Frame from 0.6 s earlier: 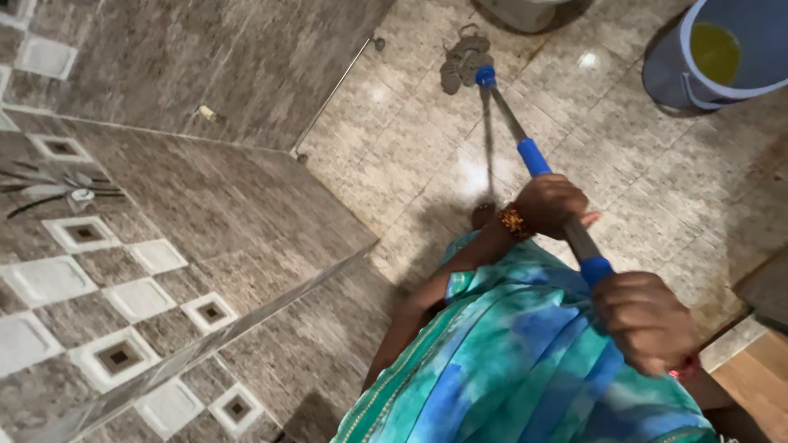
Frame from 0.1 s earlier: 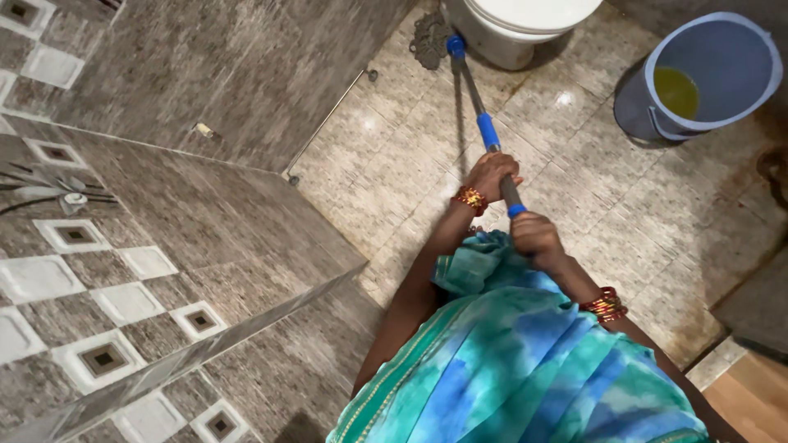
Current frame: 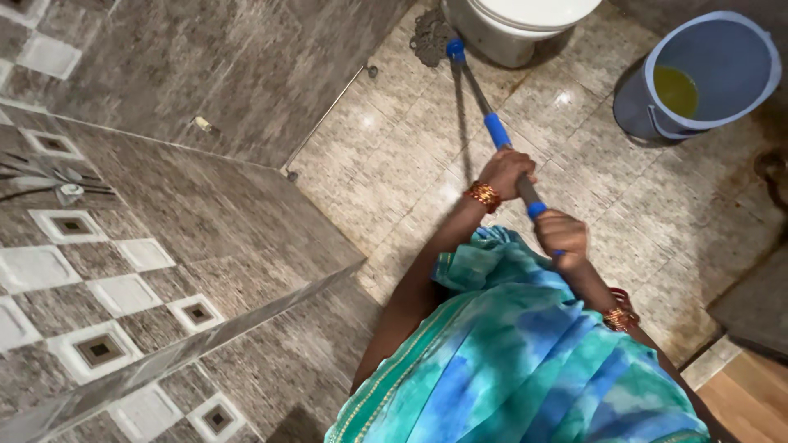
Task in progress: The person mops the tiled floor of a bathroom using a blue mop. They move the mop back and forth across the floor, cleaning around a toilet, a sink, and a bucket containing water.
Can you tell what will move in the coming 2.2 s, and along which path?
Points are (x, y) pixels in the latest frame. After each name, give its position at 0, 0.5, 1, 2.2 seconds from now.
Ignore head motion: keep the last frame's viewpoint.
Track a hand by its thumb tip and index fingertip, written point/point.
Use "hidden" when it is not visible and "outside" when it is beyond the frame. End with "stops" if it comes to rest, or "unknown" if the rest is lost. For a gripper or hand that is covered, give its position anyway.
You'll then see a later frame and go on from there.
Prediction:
mop with blue and metal handle: (492, 123) (507, 181) (463, 148) (455, 185)
left hand: (535, 181)/(527, 177) (587, 250)/(587, 242) (513, 203)/(509, 201) (529, 225)/(520, 228)
right hand: (561, 262)/(554, 253) (731, 377)/(706, 360) (548, 274)/(549, 275) (632, 328)/(609, 324)

